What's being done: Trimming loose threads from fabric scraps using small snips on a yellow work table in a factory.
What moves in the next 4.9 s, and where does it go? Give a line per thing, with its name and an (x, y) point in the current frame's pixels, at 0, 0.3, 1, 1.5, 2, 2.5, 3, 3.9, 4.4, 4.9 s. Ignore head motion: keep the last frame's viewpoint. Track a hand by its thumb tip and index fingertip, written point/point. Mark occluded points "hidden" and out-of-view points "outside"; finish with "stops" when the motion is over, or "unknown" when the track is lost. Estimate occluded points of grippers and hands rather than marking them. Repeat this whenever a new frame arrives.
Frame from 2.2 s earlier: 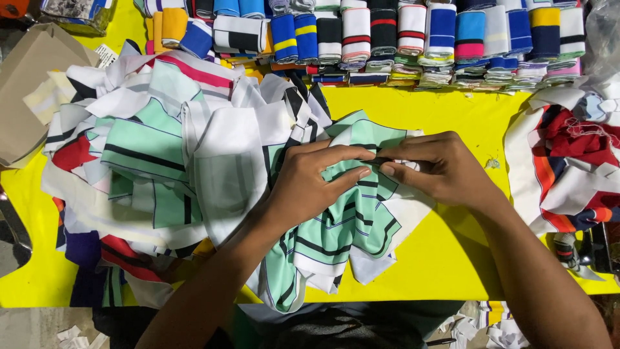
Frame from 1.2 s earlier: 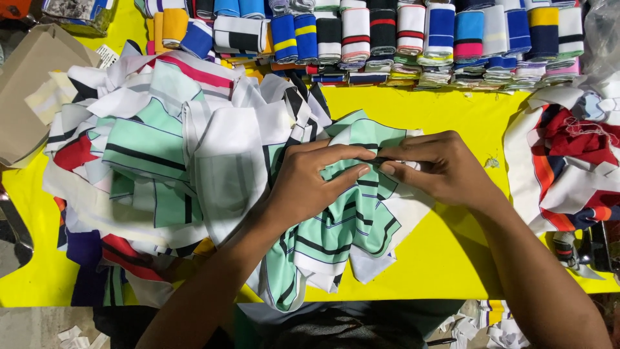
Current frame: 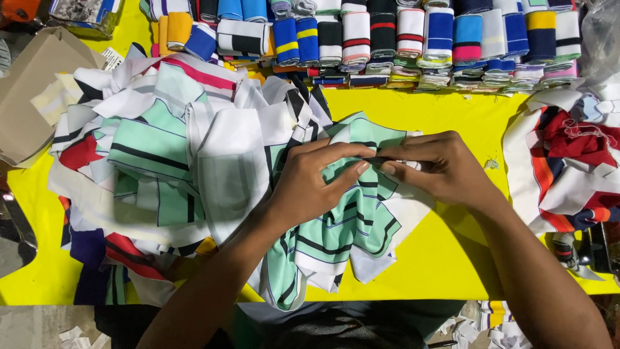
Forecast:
mint green fabric with black stripes: (344, 213) (345, 213) (347, 215) (334, 200) (341, 194) (345, 211) stops
small thread snips with white-wrapped handle: (399, 163) (401, 160) (420, 151) (457, 140) (435, 150) (423, 154) (431, 142) (423, 138) (417, 135) (406, 160)
left hand: (363, 162)/(373, 153) (361, 159)/(373, 151) (369, 180)/(385, 144) (318, 155)/(325, 144) (320, 153)/(324, 106) (369, 176)/(364, 172) (364, 176)/(369, 146) (369, 191)/(377, 188) (370, 177)/(378, 164) (366, 165)/(378, 163)
right hand: (385, 166)/(369, 149) (388, 166)/(371, 149) (396, 183)/(382, 122) (421, 164)/(421, 151) (403, 169)/(417, 174) (392, 169)/(399, 177) (403, 153)/(399, 152) (403, 147)/(395, 147) (419, 134)/(396, 130) (415, 163)/(389, 163)

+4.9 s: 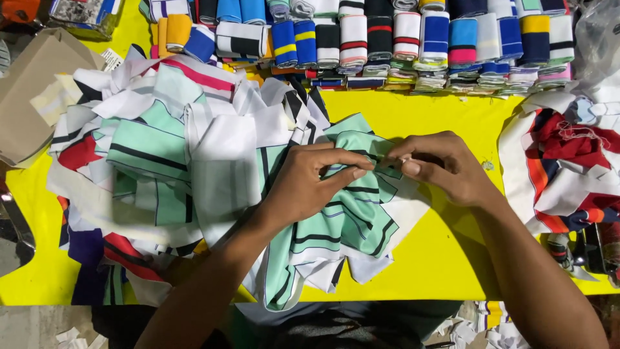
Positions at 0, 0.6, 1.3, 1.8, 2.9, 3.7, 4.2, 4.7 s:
right hand: (410, 162)/(385, 163) (395, 172)/(378, 166) (387, 173)/(374, 164) (388, 171)/(375, 161) (384, 171)/(370, 160) stops

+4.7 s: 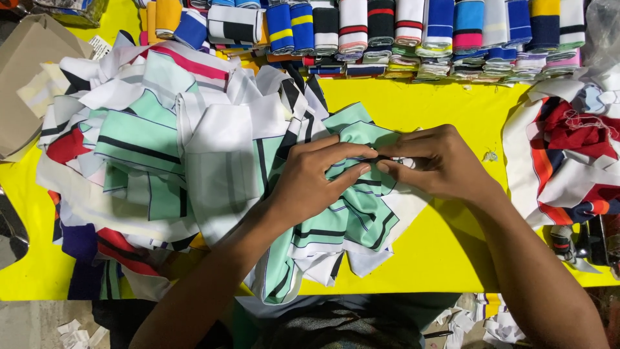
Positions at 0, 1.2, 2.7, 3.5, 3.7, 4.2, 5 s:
small thread snips with white-wrapped handle: (396, 159) (395, 161) (394, 160) (393, 162) (394, 162) (401, 159) (437, 148)
left hand: (367, 164)/(378, 155) (368, 164)/(379, 154) (368, 163)/(379, 152) (367, 165)/(382, 151) (367, 165)/(382, 151) (369, 164)/(383, 143) (333, 151)/(338, 139)
right hand: (381, 167)/(367, 153) (379, 168)/(365, 154) (379, 166)/(367, 154) (380, 169)/(365, 155) (377, 170)/(364, 156) (391, 172)/(377, 153) (403, 164)/(415, 156)

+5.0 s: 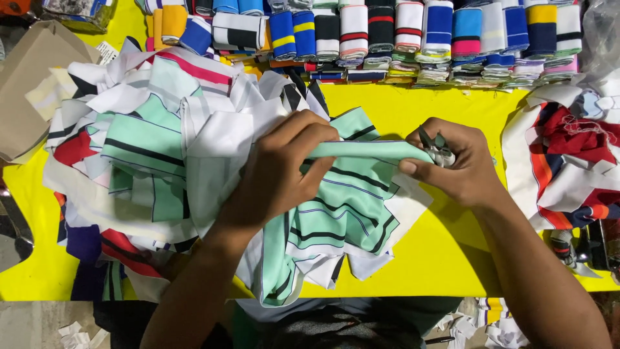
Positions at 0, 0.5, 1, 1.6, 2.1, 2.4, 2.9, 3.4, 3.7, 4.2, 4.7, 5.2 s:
mint green fabric with black stripes: (337, 199) (340, 203) (338, 203) (340, 208) (338, 198) (334, 198) (337, 203) (342, 207) (343, 207) (344, 204) (348, 203) (352, 198)
small thread snips with white-wrapped handle: (436, 150) (428, 146) (424, 143) (420, 145) (425, 151) (446, 129) (458, 124) (403, 159) (400, 164) (402, 167) (414, 161) (419, 157)
left hand: (335, 153)/(339, 141) (357, 160)/(341, 159) (351, 168)/(370, 158) (347, 169)/(376, 177) (333, 150)/(363, 128) (343, 146)/(347, 122) (347, 154)/(371, 158) (365, 166)/(372, 147) (366, 165)/(374, 153) (366, 163)/(373, 143) (362, 157)/(374, 149) (359, 156)/(371, 150)
right hand: (402, 165)/(414, 158) (407, 154)/(406, 148) (405, 153)/(405, 150) (402, 154)/(403, 151) (398, 171)/(397, 144) (414, 147)/(422, 108) (432, 114)/(433, 91) (397, 168)/(377, 148) (392, 172)/(376, 156) (385, 177)/(378, 164) (382, 176)/(380, 156) (394, 165)/(387, 153)

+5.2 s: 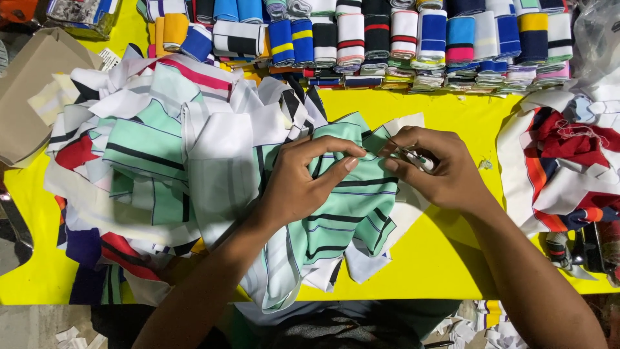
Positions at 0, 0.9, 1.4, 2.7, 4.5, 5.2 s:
small thread snips with white-wrapped handle: (414, 158) (413, 162) (409, 164) (415, 146) (394, 163) (407, 136)
left hand: (355, 157)/(366, 151) (355, 169)/(343, 164) (345, 160)/(371, 167) (356, 161)/(361, 150) (349, 161)/(368, 161) (359, 168)/(363, 162)
right hand: (390, 166)/(383, 154) (386, 170)/(380, 166) (384, 170)/(377, 167) (394, 150)/(389, 133) (615, 105)/(518, 122) (414, 162)/(411, 118)

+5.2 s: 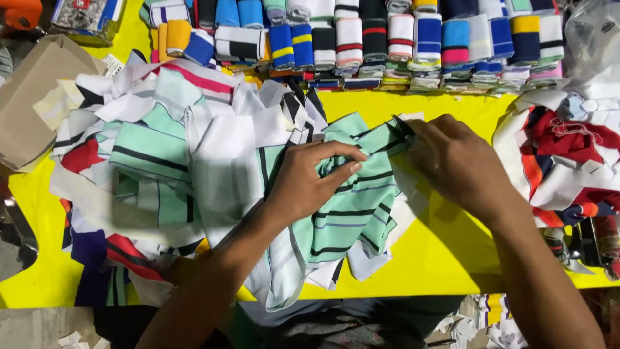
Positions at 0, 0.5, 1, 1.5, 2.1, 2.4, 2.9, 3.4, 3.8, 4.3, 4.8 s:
small thread snips with white-wrapped handle: (405, 134) (404, 141) (389, 158) (388, 156) (390, 165) stops
left hand: (360, 164)/(363, 158) (360, 166)/(363, 156) (357, 165)/(363, 156) (358, 162)/(363, 155) (358, 158)/(363, 150) (359, 156)/(365, 147) (356, 159)/(367, 143) (360, 160)/(364, 156) (359, 168)/(366, 160) stops
right hand: (411, 159)/(408, 117) (413, 170)/(403, 140) (380, 165)/(362, 148) (383, 165)/(367, 148) (385, 182)/(369, 158) (388, 179)/(367, 153) (390, 179)/(368, 158) (391, 180)/(372, 160) (396, 175)/(376, 160) (388, 172)/(371, 161) (385, 168)/(370, 161)

